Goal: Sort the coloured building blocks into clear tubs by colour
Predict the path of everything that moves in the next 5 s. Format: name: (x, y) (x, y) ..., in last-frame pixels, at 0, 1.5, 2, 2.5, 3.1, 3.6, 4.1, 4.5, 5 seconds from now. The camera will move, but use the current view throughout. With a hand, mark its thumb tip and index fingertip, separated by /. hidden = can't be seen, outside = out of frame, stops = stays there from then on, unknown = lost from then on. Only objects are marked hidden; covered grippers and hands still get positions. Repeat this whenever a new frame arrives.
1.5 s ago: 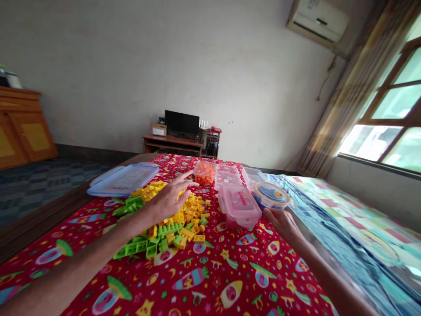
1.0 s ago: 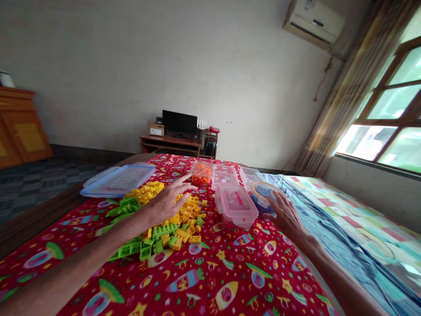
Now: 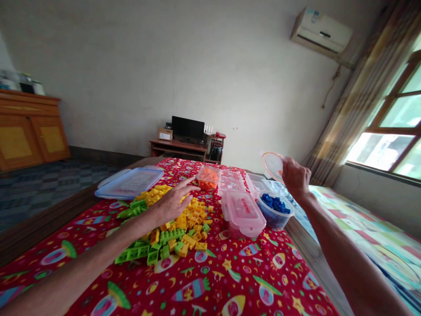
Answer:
round clear lid with orange seal: (275, 167) (132, 181) (134, 181) (127, 182) stops
round clear tub: (275, 212) (275, 212) (261, 196) (244, 177) (174, 189) (178, 187) (186, 183) (191, 180) (190, 182)
bunch of blue blocks: (275, 205) (275, 205) (258, 191) (238, 175) (159, 195) (159, 204) (155, 222) stops
left hand: (194, 195)/(199, 192) (118, 183)/(107, 194) (129, 175)/(126, 187) (162, 178)/(172, 186) (172, 190)/(175, 178) (181, 198)/(182, 193) (184, 203)/(188, 194) (178, 205)/(182, 201) (174, 214)/(179, 207)
right hand: (284, 164)/(281, 162) (299, 205)/(294, 203) unknown

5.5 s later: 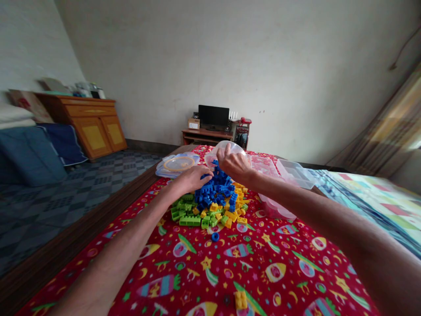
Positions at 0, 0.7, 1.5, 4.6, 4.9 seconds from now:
round clear tub: (225, 156) (220, 155) (219, 153) (319, 192) (319, 192)
pink rectangular lid: (278, 207) (278, 207) (278, 207) (278, 207) (287, 190)
left hand: (212, 177)/(215, 177) (217, 177)/(221, 172) (221, 178)/(226, 175) (261, 190)/(263, 184) (272, 192)/(272, 188)
right hand: (226, 159)/(219, 148) (223, 158)/(217, 148) (225, 158)/(217, 147) (298, 195)/(298, 205) (297, 196)/(295, 193)

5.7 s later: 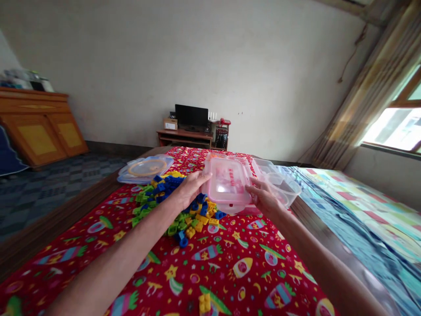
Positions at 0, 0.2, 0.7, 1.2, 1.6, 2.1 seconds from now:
pink rectangular lid: (228, 181) (218, 167) (139, 122) (137, 162) (145, 166) (147, 164)
left hand: (216, 175)/(215, 175) (206, 168)/(210, 167) (138, 143)/(136, 139) (146, 168)/(153, 164) (157, 173)/(153, 175) (161, 166)/(158, 168)
right hand: (244, 186)/(243, 183) (236, 167)/(234, 164) (228, 178)/(224, 175) (243, 197)/(236, 195) (248, 204)/(240, 202) (257, 201)/(249, 197)

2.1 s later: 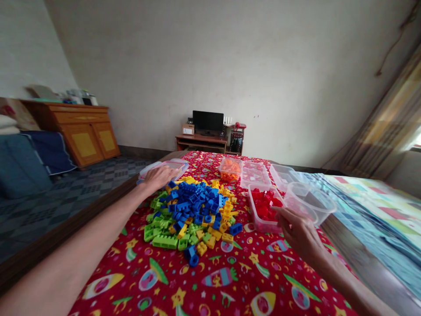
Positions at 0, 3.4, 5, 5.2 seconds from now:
clear rectangular tub: (267, 208) (252, 180) (202, 164) (203, 161)
bunch of red blocks: (266, 204) (250, 179) (202, 199) (204, 206)
left hand: (176, 171)/(174, 173) (194, 187)/(200, 178) (190, 191)/(192, 173) (194, 196)/(200, 186)
right hand: (280, 218)/(270, 211) (273, 178)/(277, 189) (200, 182)/(197, 171) (205, 176)/(204, 163)

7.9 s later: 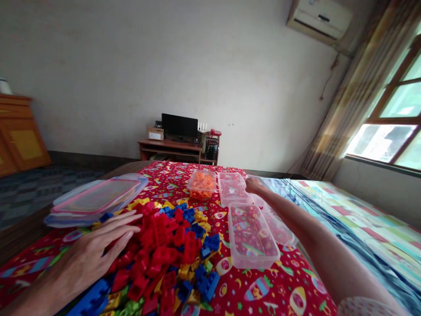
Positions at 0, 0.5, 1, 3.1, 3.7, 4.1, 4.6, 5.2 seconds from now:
clear clamshell box of orange blocks: (202, 184) (202, 184) (202, 184) (204, 180) outside outside outside outside
left hand: (128, 235)/(143, 234) (129, 238)/(143, 234) (130, 237)/(144, 233) (130, 232)/(141, 231) (179, 294)/(190, 283) (201, 294)/(199, 284) (196, 282)/(194, 279) (198, 269)/(197, 270)
right hand: (247, 191)/(246, 188) (242, 192)/(243, 186) (251, 194)/(248, 191) (219, 179)/(217, 185) (280, 300)/(264, 288) (265, 284)/(266, 289) (266, 287)/(269, 289) (275, 299)/(261, 275)

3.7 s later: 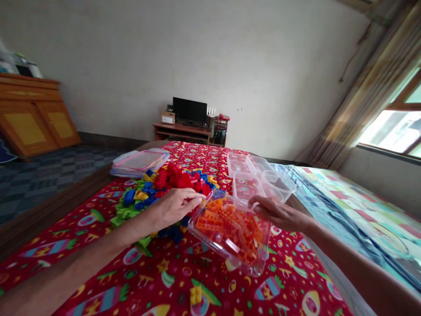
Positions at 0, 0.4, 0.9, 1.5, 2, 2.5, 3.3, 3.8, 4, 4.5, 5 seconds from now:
clear clamshell box of orange blocks: (230, 230) (232, 234) (232, 233) (231, 230) (237, 230) (238, 226) (235, 227) (230, 236) stops
left hand: (202, 200)/(206, 203) (213, 206)/(211, 206) (210, 202)/(208, 202) (210, 197)/(210, 199) (251, 209)/(250, 206) (247, 207)/(245, 204) (246, 209)/(241, 206) (209, 205)/(208, 206) (209, 205)/(208, 205) (215, 203)/(216, 202) (218, 196)/(217, 198)
right hand: (257, 211)/(250, 209) (251, 210)/(252, 214) (251, 208)/(253, 210) (255, 212)/(249, 203) (250, 207)/(256, 208) (261, 212)/(265, 211) (262, 213)/(267, 217) (257, 214)/(261, 218) (256, 215)/(262, 219) (229, 208)/(232, 210) (225, 201)/(231, 208)

